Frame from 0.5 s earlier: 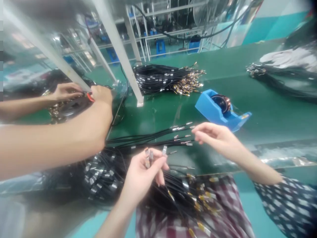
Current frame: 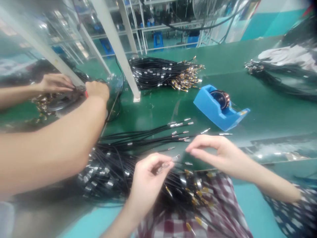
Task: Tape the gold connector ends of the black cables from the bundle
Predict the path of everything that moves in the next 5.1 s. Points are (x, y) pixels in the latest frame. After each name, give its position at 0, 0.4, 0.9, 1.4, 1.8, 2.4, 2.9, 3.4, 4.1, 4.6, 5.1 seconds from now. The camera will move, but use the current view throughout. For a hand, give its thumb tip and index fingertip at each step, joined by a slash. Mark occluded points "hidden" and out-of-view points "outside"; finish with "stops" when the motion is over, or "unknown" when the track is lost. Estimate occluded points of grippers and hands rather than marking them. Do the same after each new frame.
red-handled scissors: (86, 93) (86, 93) (86, 93) (86, 93) (86, 93) (135, 114) (168, 111) hidden hidden hidden hidden
handful of black cables with metal connectors: (163, 167) (169, 178) (173, 189) (175, 190) (174, 193) (171, 191) (166, 186) (167, 192) (168, 194) (168, 196) (159, 171)
left hand: (173, 163)/(174, 165) (173, 172)/(176, 175) (173, 176)/(178, 178) (172, 177)/(178, 180) (172, 180)/(179, 179) (173, 174)/(179, 176) (168, 174)/(175, 175) (164, 178)/(174, 179) (168, 178)/(175, 180) (167, 181)/(174, 183) (172, 169)/(171, 183)
right hand: (192, 149)/(190, 153) (184, 164)/(183, 171) (183, 171)/(183, 177) (182, 174)/(184, 178) (180, 174)/(180, 178) (138, 117)/(139, 116) (169, 115)/(170, 120) (233, 175)/(247, 206) (209, 174)/(221, 175) (206, 174)/(222, 175) (193, 163)/(208, 160)

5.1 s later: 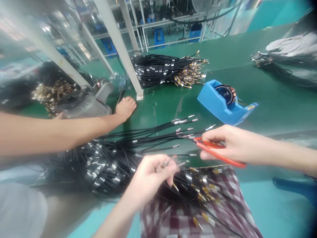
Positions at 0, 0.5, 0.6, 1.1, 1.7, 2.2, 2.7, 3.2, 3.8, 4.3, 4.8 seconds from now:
red-handled scissors: (212, 150) (184, 124) (180, 124) (184, 123) (178, 128) (194, 139) (204, 153) (202, 157) (206, 145) (188, 123) (155, 107)
handful of black cables with metal connectors: (164, 167) (158, 148) (157, 148) (160, 146) (167, 147) (176, 155) (178, 163) (179, 166) (178, 163) (174, 157) (166, 148)
left hand: (177, 165)/(177, 178) (174, 160)/(173, 166) (174, 159)/(173, 165) (176, 154)/(176, 160) (177, 154)/(177, 156) (173, 157)/(175, 173) (175, 166)/(182, 174) (175, 169)/(184, 172) (175, 165)/(177, 167) (170, 155)/(172, 164) (169, 155)/(167, 157)
right hand: (199, 159)/(215, 155) (163, 144)/(175, 136) (161, 144)/(174, 135) (165, 138)/(175, 133) (163, 142)/(173, 135) (177, 152)/(190, 146) (198, 154)/(210, 151) (197, 159)/(217, 153) (188, 156)/(204, 157) (177, 128)/(187, 129) (154, 107)/(156, 108)

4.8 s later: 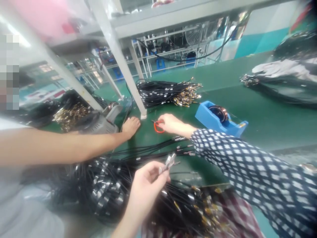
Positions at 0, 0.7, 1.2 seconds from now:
handful of black cables with metal connectors: (167, 165) (151, 169) (156, 170)
left hand: (170, 172)/(168, 174) (164, 167)/(162, 167) (167, 170)/(165, 172)
right hand: (157, 126)/(159, 126) (174, 157)/(171, 163) (216, 137)/(212, 138)

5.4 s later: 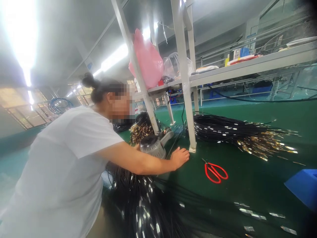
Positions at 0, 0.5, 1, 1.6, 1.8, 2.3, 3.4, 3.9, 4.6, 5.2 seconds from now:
handful of black cables with metal connectors: hidden hidden outside outside outside (214, 237) outside outside (214, 237) (215, 237)
piece of amber tape: hidden hidden hidden hidden hidden (236, 229) outside outside outside outside
left hand: (186, 148)/(189, 147) (189, 146)/(191, 145) outside outside outside outside outside/(234, 235) outside/(231, 233) outside outside

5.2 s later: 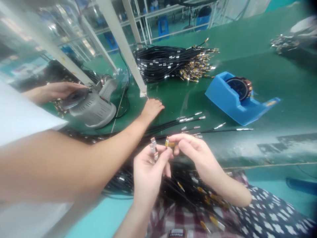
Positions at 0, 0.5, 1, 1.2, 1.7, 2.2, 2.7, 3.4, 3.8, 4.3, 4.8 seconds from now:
handful of black cables with metal connectors: (157, 149) (151, 150) (149, 149) (148, 150) (148, 149) (150, 148) (164, 150) (168, 155) (168, 152) (169, 154) (169, 155)
piece of amber tape: (170, 144) (166, 144) (166, 143) (166, 143) (164, 142) (173, 166) (185, 200) stops
left hand: (170, 148)/(169, 153) (169, 148)/(170, 148) (167, 147)/(172, 151) (167, 147)/(171, 151) (167, 146)/(169, 150) (169, 149)/(169, 157) (182, 155)/(179, 162) (178, 153)/(180, 164) (179, 153)/(180, 165) (181, 154)/(179, 167) (180, 156)/(178, 169)
right hand: (175, 140)/(169, 141) (170, 142)/(172, 150) (169, 141)/(173, 150) (169, 140)/(172, 149) (164, 140)/(169, 147) (164, 146)/(167, 148) (174, 139)/(174, 142) (178, 145)/(180, 153) (182, 147)/(184, 152) (269, 94)/(265, 104) (269, 94)/(265, 102)

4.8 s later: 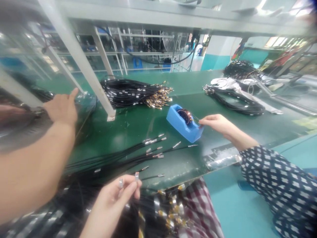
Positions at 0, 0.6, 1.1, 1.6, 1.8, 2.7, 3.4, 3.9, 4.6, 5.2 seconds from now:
handful of black cables with metal connectors: (128, 182) (128, 183) (127, 186) (128, 185) (132, 182) (122, 179) (117, 185) (117, 185) (121, 181) (114, 184)
piece of amber tape: hidden (201, 127) (195, 142) (142, 180) (140, 180) hidden (131, 175) (130, 175) (131, 173) (127, 174)
left hand: (138, 181)/(137, 197) (138, 182)/(137, 195) (140, 180)/(138, 195) (140, 183)/(141, 180) (141, 183)/(141, 184) (134, 177)/(131, 189) (133, 178)/(133, 171) (133, 179)/(133, 171) (136, 179)/(133, 182) (130, 178)/(128, 182)
right hand: (199, 122)/(199, 127) (201, 128)/(201, 131) (196, 139)/(199, 142) (143, 175)/(148, 185) (141, 178)/(147, 189) (133, 181)/(135, 178) (132, 175)/(137, 181) (131, 176)/(135, 182) (131, 173)/(134, 178) (130, 172)/(133, 178)

